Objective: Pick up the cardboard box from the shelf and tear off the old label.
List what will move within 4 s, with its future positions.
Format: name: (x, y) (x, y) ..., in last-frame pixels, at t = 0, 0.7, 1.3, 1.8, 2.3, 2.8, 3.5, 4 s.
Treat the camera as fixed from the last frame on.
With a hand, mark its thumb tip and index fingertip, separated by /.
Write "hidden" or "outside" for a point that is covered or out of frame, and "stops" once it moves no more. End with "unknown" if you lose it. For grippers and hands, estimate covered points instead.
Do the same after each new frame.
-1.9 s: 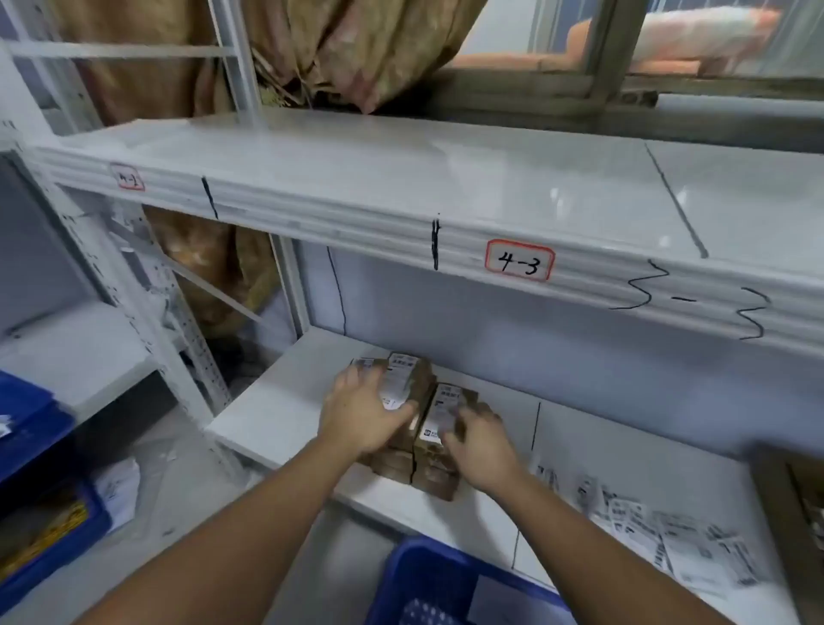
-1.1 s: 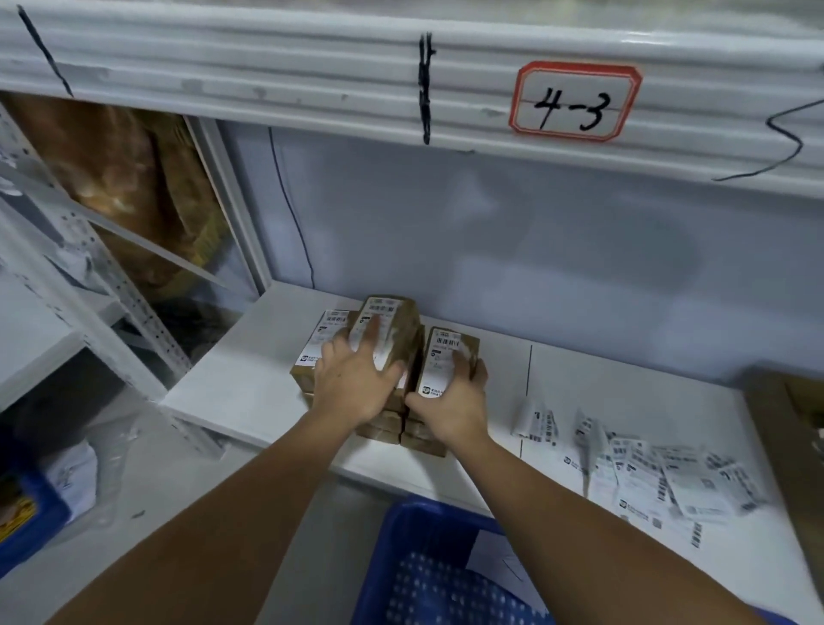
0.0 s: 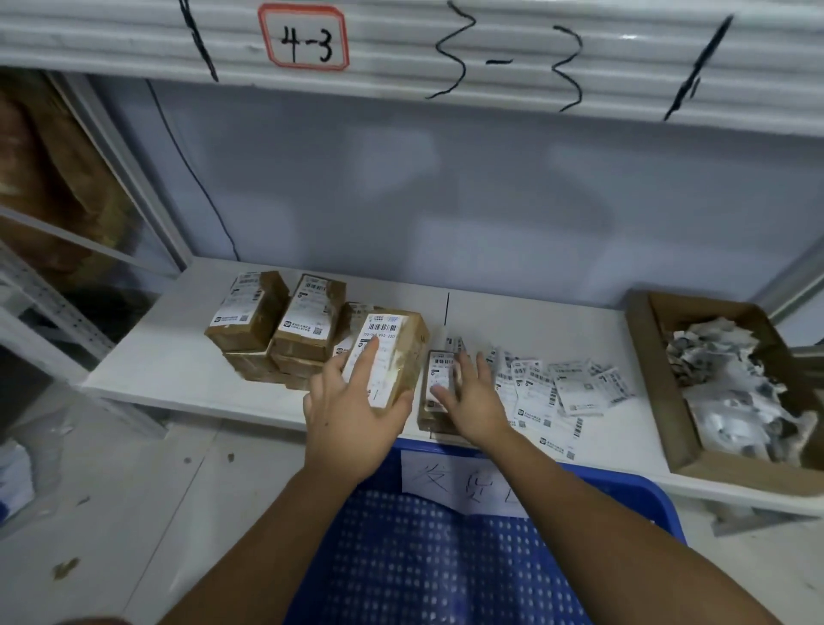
small cardboard box: (388, 357) (538, 494) (524, 406) (522, 404) (532, 415) (532, 414) (530, 414) (533, 402)
old shipping label: (376, 354) (539, 486) (528, 404) (535, 403) (544, 414) (542, 412) (546, 413) (542, 402)
left hand: (406, 386)/(365, 334) (535, 583)/(527, 467) (530, 469)/(508, 371) (531, 478)/(536, 393) (537, 489)/(543, 402) (548, 493)/(543, 404) (546, 489)/(553, 413) (524, 442)/(537, 389)
right hand: (433, 382)/(463, 346) (570, 516)/(576, 440) (539, 462)/(536, 404) (524, 467)/(538, 416) (538, 472)/(542, 415) (544, 466)/(544, 412) stops

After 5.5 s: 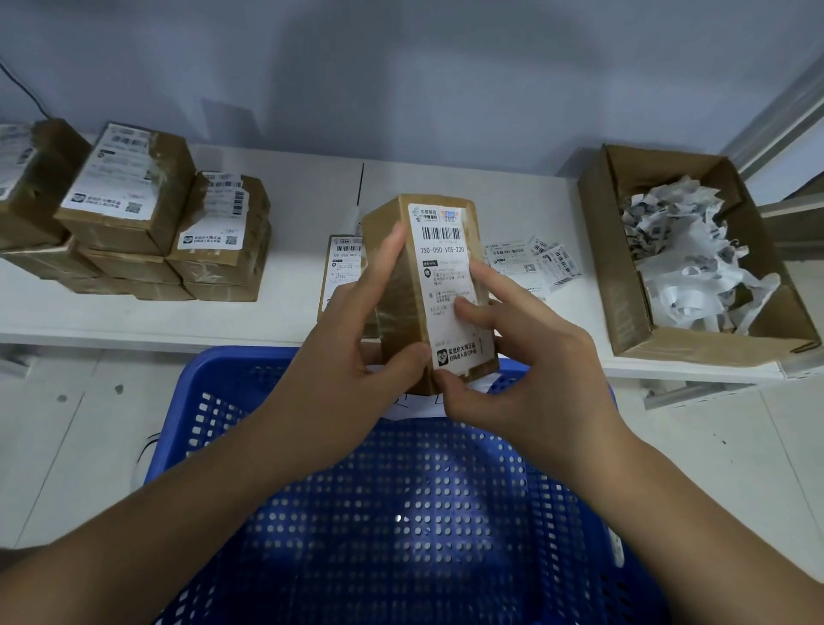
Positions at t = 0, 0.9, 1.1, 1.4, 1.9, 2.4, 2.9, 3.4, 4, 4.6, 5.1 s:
small cardboard box: (430, 291) (430, 291) (432, 294) (427, 290) (426, 281) (421, 278) (420, 278) (412, 272) (418, 274) (427, 277) (429, 290)
old shipping label: (451, 290) (449, 289) (453, 293) (446, 289) (437, 276) (436, 267) (433, 270) (429, 261) (429, 261) (434, 259) (439, 271)
left hand: (424, 345)/(405, 214) (424, 346)/(403, 217) (427, 346)/(406, 219) (422, 340)/(400, 213) (415, 334)/(385, 209) (423, 343)/(388, 208) (430, 350)/(386, 210) (425, 341)/(377, 208) (420, 341)/(375, 204) (414, 341)/(381, 207) (414, 346)/(394, 217)
right hand: (446, 370)/(455, 301) (445, 375)/(450, 302) (454, 359)/(456, 309) (443, 373)/(451, 297) (449, 357)/(451, 302) (446, 361)/(443, 363) (463, 347)/(465, 352) (449, 347)/(451, 344) (481, 332)/(483, 332) (452, 351)/(462, 325) (480, 328)/(489, 334)

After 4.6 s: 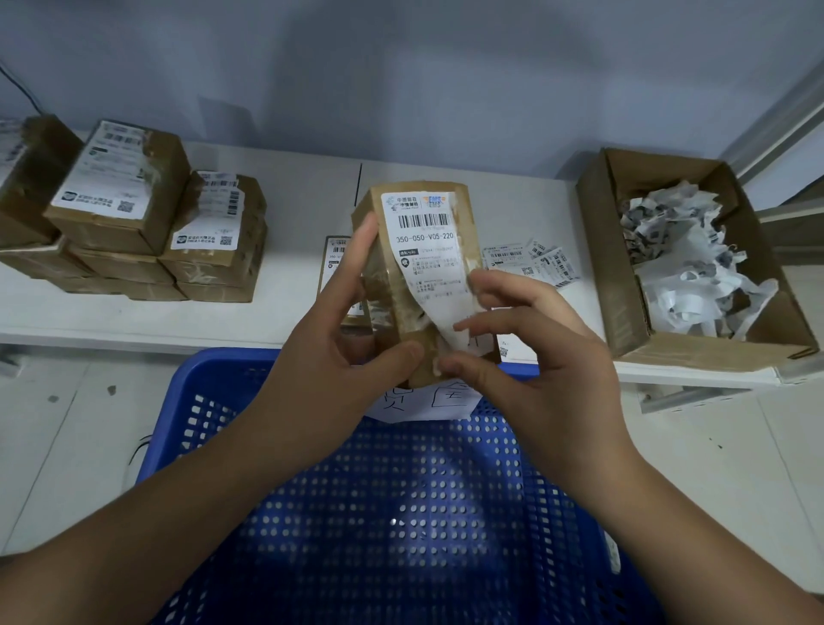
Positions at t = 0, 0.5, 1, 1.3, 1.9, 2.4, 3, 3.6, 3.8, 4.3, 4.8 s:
small cardboard box: (424, 281) (426, 294) (424, 305) (426, 305) (422, 303) (424, 315) (433, 319) (449, 318) (448, 317) (440, 313) (446, 304)
old shipping label: (431, 263) (436, 275) (436, 287) (436, 285) (429, 282) (439, 288) (452, 299) (476, 284) (478, 280) (480, 277) (468, 271)
left hand: (410, 346)/(377, 210) (410, 351)/(391, 220) (398, 340)/(385, 227) (423, 345)/(393, 234) (415, 336)/(386, 231) (407, 337)/(394, 243) (426, 365)/(409, 257) (435, 365)/(416, 254) (436, 351)/(413, 255) (423, 357)/(408, 250) (447, 357)/(405, 241)
right hand: (449, 357)/(459, 330) (478, 333)/(487, 339) (484, 327)/(474, 310) (479, 339)/(462, 313) (472, 342)/(462, 297) (488, 333)/(461, 313) (466, 340)/(458, 330) (492, 330)/(500, 345) (504, 320)/(508, 335) (507, 318)/(502, 325) (488, 338)/(498, 344)

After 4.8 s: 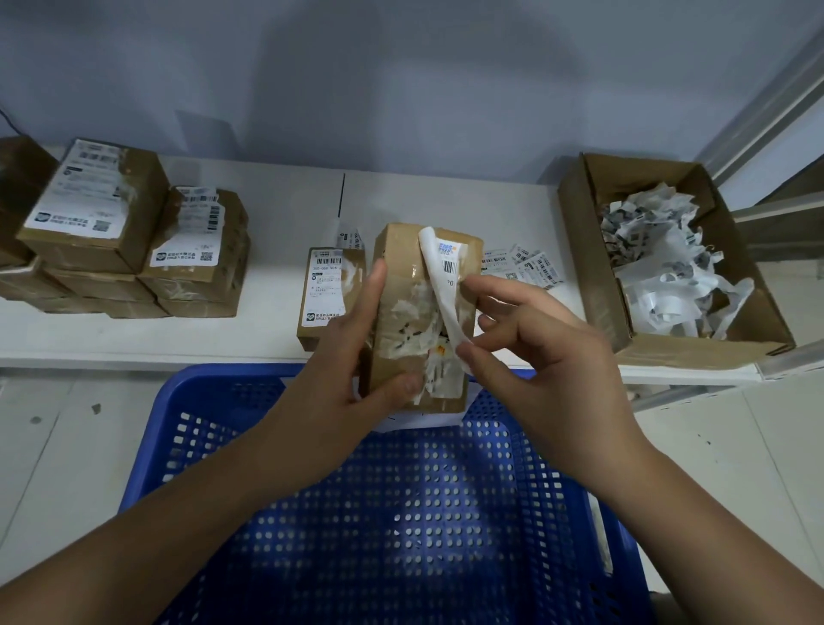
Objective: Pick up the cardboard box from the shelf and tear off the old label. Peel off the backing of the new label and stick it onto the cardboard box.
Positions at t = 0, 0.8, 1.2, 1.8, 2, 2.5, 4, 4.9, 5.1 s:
small cardboard box: (422, 318) (423, 330) (438, 338) (444, 308) (467, 323) (508, 360) (394, 366) (255, 307) (264, 299)
old shipping label: (444, 283) (462, 284) (504, 286) (512, 284) (518, 291) (669, 268) (697, 286) hidden hidden
left hand: (425, 371)/(379, 256) (420, 354)/(369, 249) (426, 356)/(383, 256) (452, 329)/(388, 236) (467, 347)/(416, 252) (503, 388)/(462, 282) (437, 413)/(347, 279) (293, 347)/(231, 298) (300, 333)/(250, 297)
right hand: (466, 350)/(476, 355) (496, 326)/(506, 342) (539, 316)/(554, 327) (558, 335)/(561, 328) (570, 329)/(567, 324) (680, 297)/(673, 296) (447, 394)/(450, 311) (402, 467)/(393, 393) (412, 473)/(396, 402)

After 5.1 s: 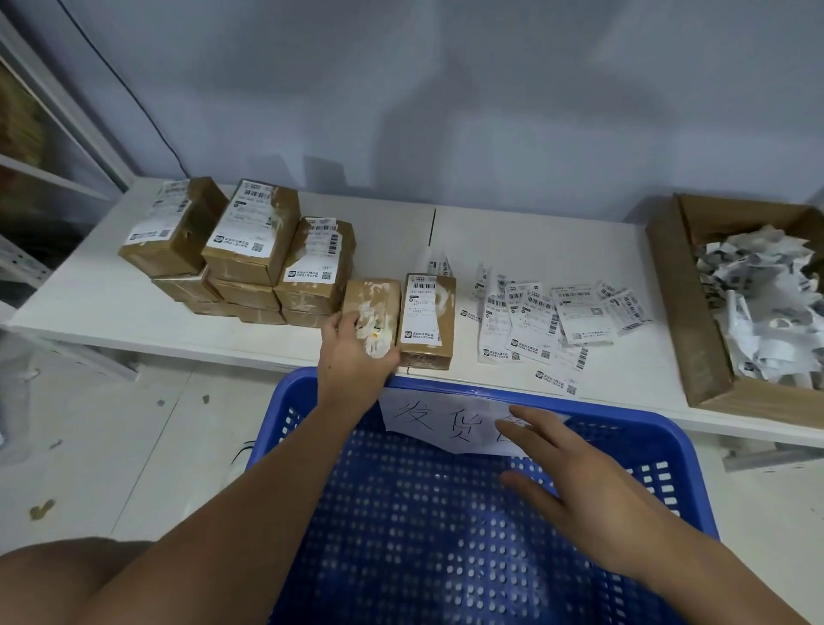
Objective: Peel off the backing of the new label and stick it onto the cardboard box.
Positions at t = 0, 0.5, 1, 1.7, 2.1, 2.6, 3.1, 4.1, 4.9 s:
new shipping label: (583, 314) (583, 314) (583, 314) (594, 299) (571, 328) (545, 348) (540, 332) (501, 339) (536, 337)
left hand: (398, 348)/(357, 313) (410, 335)/(382, 310) (548, 442)/(549, 395) (546, 412)/(543, 387) (541, 407)/(533, 398) (531, 381)/(537, 397) (530, 387)/(557, 389) (538, 385)/(555, 386) (520, 384)/(528, 390)
right hand: (512, 482)/(490, 418) (514, 466)/(503, 409) (607, 342)/(629, 334) (621, 335)/(631, 334) (591, 367)/(595, 369) (577, 394)/(600, 386) (568, 394)/(567, 370) (567, 389)/(557, 384) (566, 386)/(562, 392)

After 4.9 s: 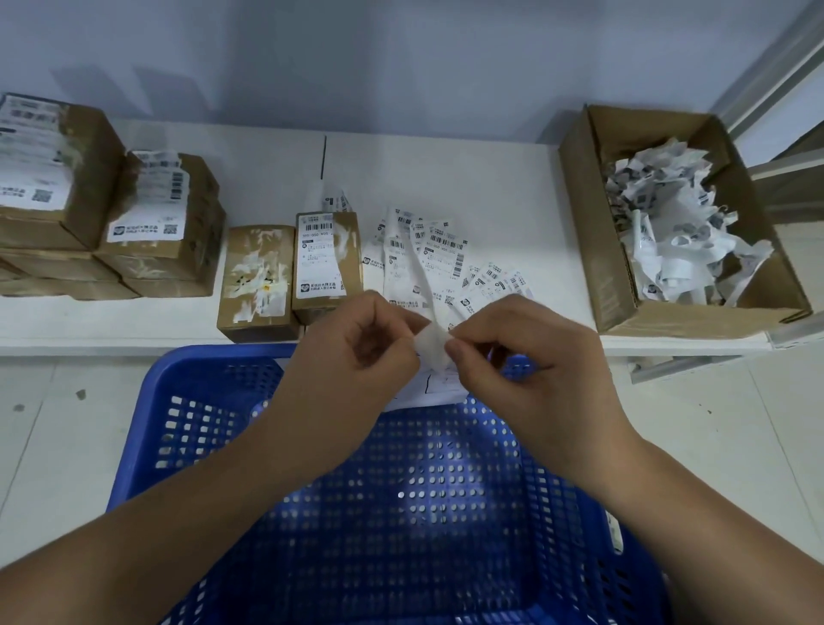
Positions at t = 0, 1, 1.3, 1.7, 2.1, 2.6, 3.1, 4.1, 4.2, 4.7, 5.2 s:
small cardboard box: (259, 281) (259, 281) (259, 281) (259, 281) (259, 281) (259, 281) (259, 281) (259, 281) (259, 281) (259, 274) (234, 260)
new shipping label: (427, 283) (469, 309) (551, 281) (658, 270) (669, 336) (739, 329) (572, 279) (436, 299) (440, 298) (448, 294) (437, 300)
white label backing paper: (426, 345) (411, 319) (415, 295) (474, 253) (635, 163) (657, 204) (651, 208) stops
left hand: (406, 345)/(412, 353) (374, 325)/(400, 317) (364, 316)/(390, 308) (437, 266)/(460, 254) (584, 185)/(614, 173) (629, 226)/(641, 224) (561, 284)/(591, 249) (387, 343)/(415, 312) (386, 351)/(419, 329) (291, 320)/(258, 287) (273, 314)/(185, 257)
right hand: (455, 341)/(452, 349) (518, 303)/(510, 315) (641, 268)/(633, 279) (711, 269)/(706, 282) (727, 322)/(740, 342) (787, 326)/(803, 345) (605, 308)/(602, 333) (468, 290)/(465, 258) (469, 296)/(468, 267) (474, 299)/(468, 253) (463, 304)/(463, 252)

